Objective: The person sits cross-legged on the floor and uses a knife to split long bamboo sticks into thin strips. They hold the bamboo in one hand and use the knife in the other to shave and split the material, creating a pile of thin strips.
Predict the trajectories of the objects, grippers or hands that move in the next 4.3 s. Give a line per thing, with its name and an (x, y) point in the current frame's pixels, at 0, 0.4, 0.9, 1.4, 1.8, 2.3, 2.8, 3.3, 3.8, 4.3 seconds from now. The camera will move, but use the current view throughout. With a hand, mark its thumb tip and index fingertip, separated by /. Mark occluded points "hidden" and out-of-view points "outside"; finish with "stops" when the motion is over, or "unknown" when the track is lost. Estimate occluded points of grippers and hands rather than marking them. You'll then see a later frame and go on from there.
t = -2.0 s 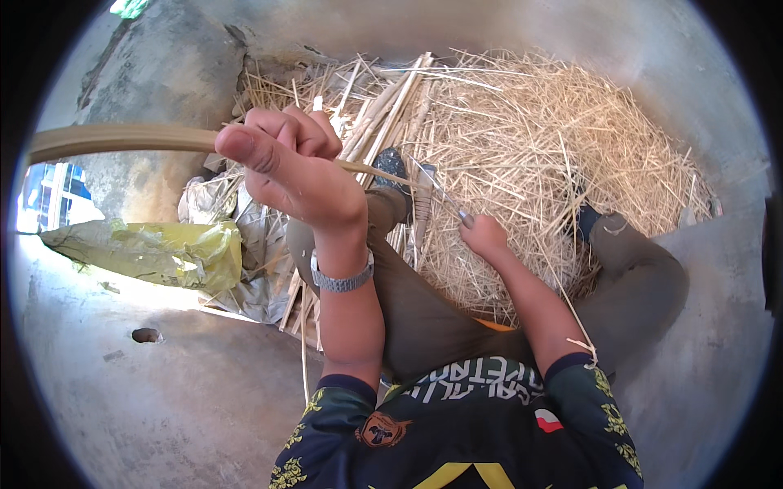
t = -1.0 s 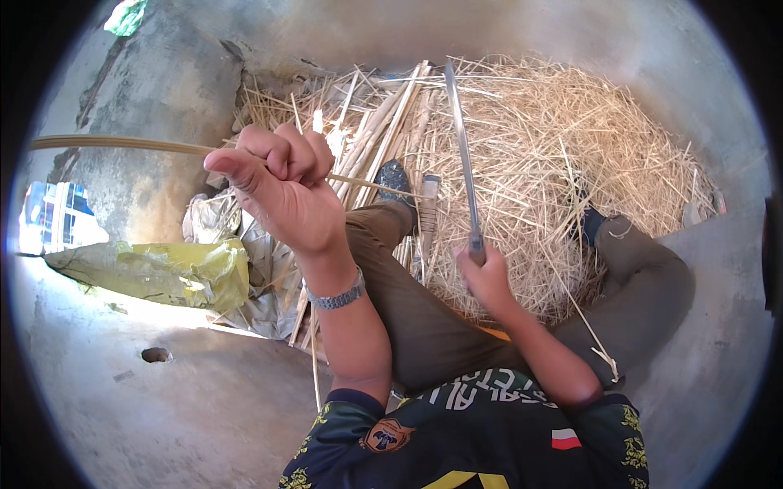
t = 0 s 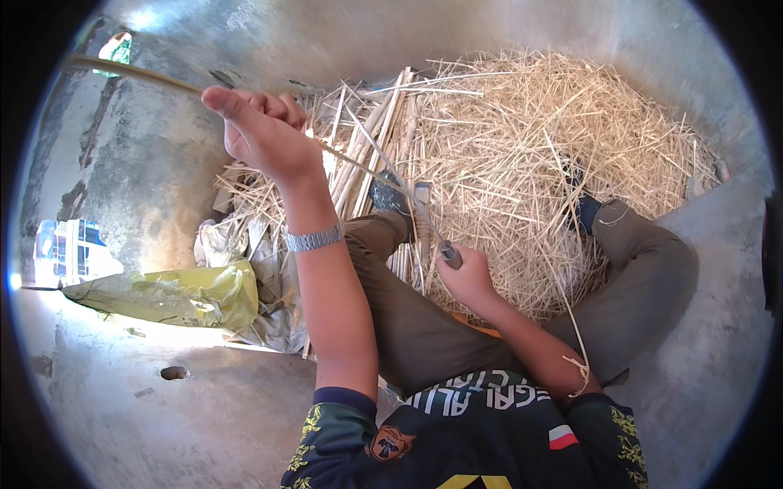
long bamboo strip: (269, 122) (266, 115) (238, 165) (214, 330) (219, 332) (191, 308) (244, 156) (260, 151) (249, 185) (248, 171)
long knife: (406, 193) (425, 209) (417, 233) (400, 209) (460, 213) (470, 224) (460, 224) (431, 229) (398, 223) (429, 234)
left hand: (201, 98)/(256, 125) (188, 97)/(242, 115) (129, 177)/(192, 171) (117, 456)/(143, 428) (125, 451)/(153, 426) (102, 421)/(141, 371) (167, 160)/(240, 166) (173, 158)/(251, 157) (146, 207)/(227, 188) (154, 191)/(227, 178)
right hand: (440, 260)/(448, 268) (452, 266)/(458, 271) (448, 275)/(453, 278) (448, 255)/(455, 257) (470, 255)/(472, 259) (469, 262)/(471, 267) (468, 266)/(470, 271) (446, 276)/(453, 283) (432, 278)/(437, 281) (444, 279)/(449, 283)

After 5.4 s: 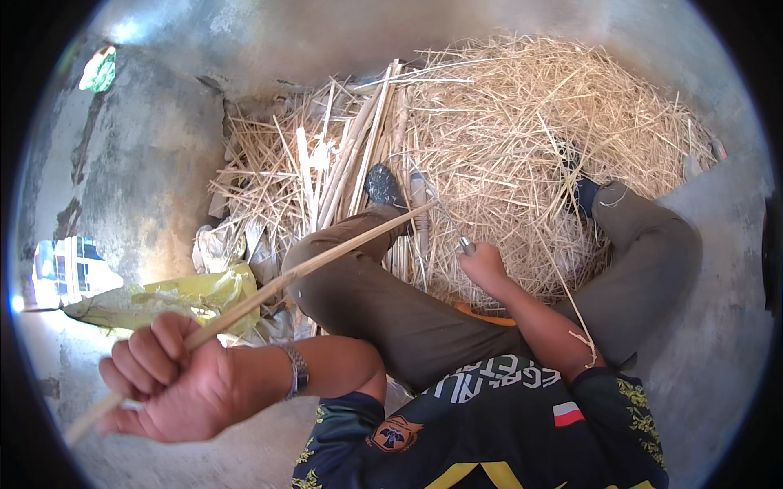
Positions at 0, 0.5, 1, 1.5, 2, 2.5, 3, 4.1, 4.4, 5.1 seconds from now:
long bamboo strip: (220, 324) (230, 330) (217, 300) (231, 321) (231, 351) (221, 353) (257, 354) (297, 334) (291, 312) (309, 334)
long knife: (449, 220) (419, 187) (392, 175) (377, 181) (422, 197) (478, 194) (476, 197) (511, 147) (507, 172) (532, 183)
left hand: (99, 421)/(143, 397) (134, 485)/(164, 439) (130, 469)/(148, 433) (139, 446)/(161, 431) (144, 466)/(182, 426) (151, 481)/(178, 447) outside/(205, 488) outside outside outside
right hand: (459, 255)/(464, 259) (443, 252)/(445, 251) (448, 240)/(452, 237) (489, 216)/(497, 208) (476, 269)/(482, 261) (489, 241)/(492, 244) (495, 247)/(498, 245) (505, 224)/(507, 234) (508, 225)/(510, 229) (518, 224)/(520, 230)

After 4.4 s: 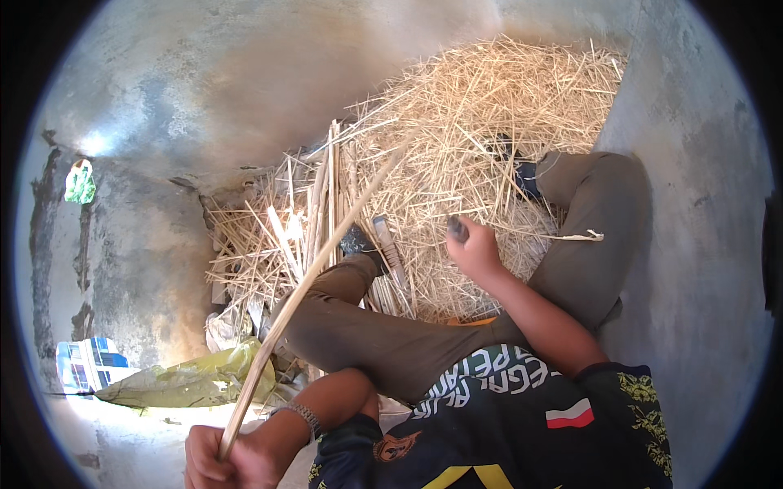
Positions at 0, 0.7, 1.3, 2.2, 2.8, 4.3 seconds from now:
long bamboo strip: (267, 348) (281, 361) (240, 368) (246, 219) (254, 205) (247, 209)
long knife: (434, 189) (468, 189) (473, 211) (418, 189) (384, 199) (383, 203)
left hand: outside outside outside (190, 241)/(239, 214) (200, 223)/(259, 206) (206, 227)/(252, 205)
right hand: (452, 235)/(456, 238) (468, 231)/(473, 235) (464, 239)/(468, 242) (437, 248)/(446, 256) (426, 271)/(437, 279) (426, 271)/(441, 279)

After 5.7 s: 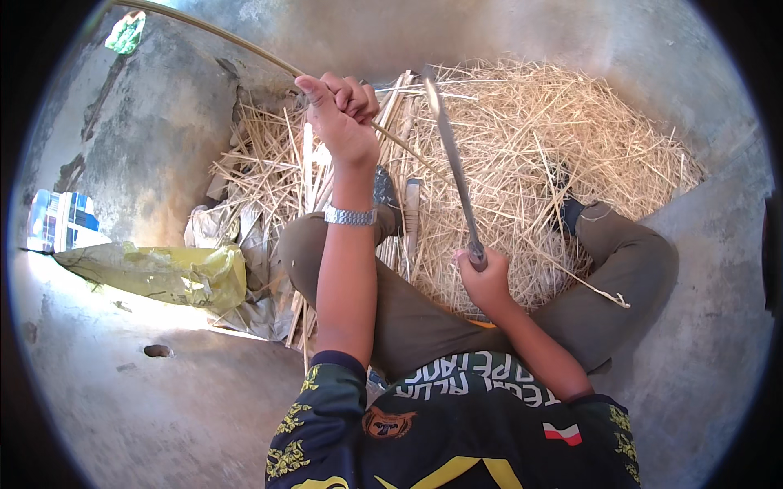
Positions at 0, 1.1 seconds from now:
long bamboo strip: (330, 93) (317, 106)
long knife: (454, 165) (463, 213)
left hand: (291, 85)/(339, 105) (289, 97)/(332, 122)

